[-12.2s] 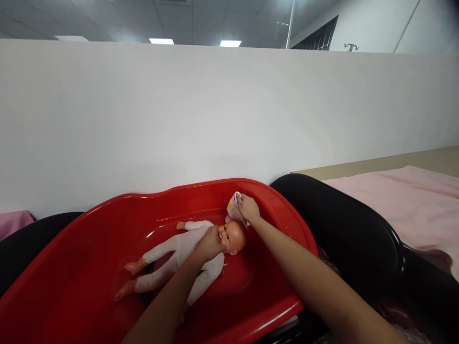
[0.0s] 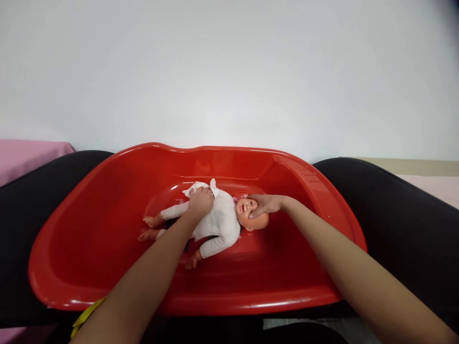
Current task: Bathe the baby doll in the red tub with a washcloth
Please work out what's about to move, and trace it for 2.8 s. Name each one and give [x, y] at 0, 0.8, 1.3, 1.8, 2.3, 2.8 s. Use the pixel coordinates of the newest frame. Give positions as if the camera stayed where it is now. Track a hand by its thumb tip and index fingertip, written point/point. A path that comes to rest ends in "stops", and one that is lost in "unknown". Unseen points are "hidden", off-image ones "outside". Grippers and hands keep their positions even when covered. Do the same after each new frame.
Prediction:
white washcloth: [202, 189] [194, 190] [207, 190] [218, 194] [199, 190] [214, 195]
left hand: [212, 194]/[213, 195] [208, 194]/[211, 189] [219, 196]/[221, 195] [234, 201]/[234, 207] [210, 195]/[213, 194] [229, 201]/[232, 202]

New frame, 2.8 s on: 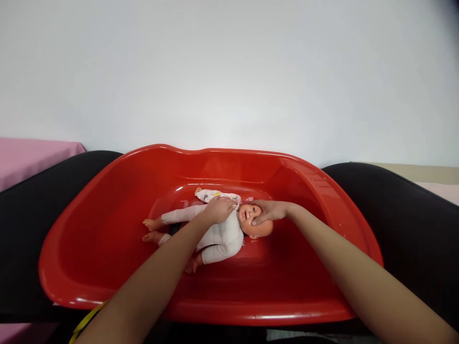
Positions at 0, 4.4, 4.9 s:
white washcloth: [218, 197] [231, 234] [221, 227]
left hand: [234, 204]/[236, 205] [230, 228]/[235, 215] [217, 217]/[218, 210]
right hand: [253, 227]/[242, 211] [102, 337]/[98, 312] [153, 316]/[155, 293]

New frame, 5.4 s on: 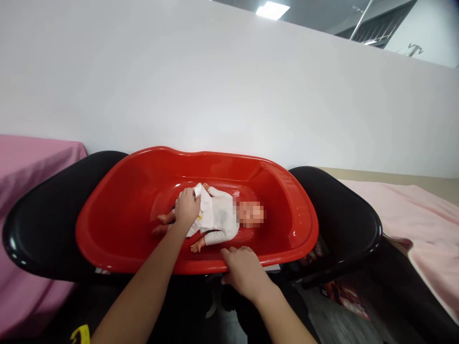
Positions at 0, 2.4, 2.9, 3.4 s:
white washcloth: [200, 209] [217, 305] [220, 256] [222, 218]
left hand: [198, 196]/[195, 196] [227, 280]/[226, 268] unknown
right hand: [224, 282]/[222, 258] [236, 277]/[227, 273] [233, 288]/[222, 269] [229, 288]/[225, 272]

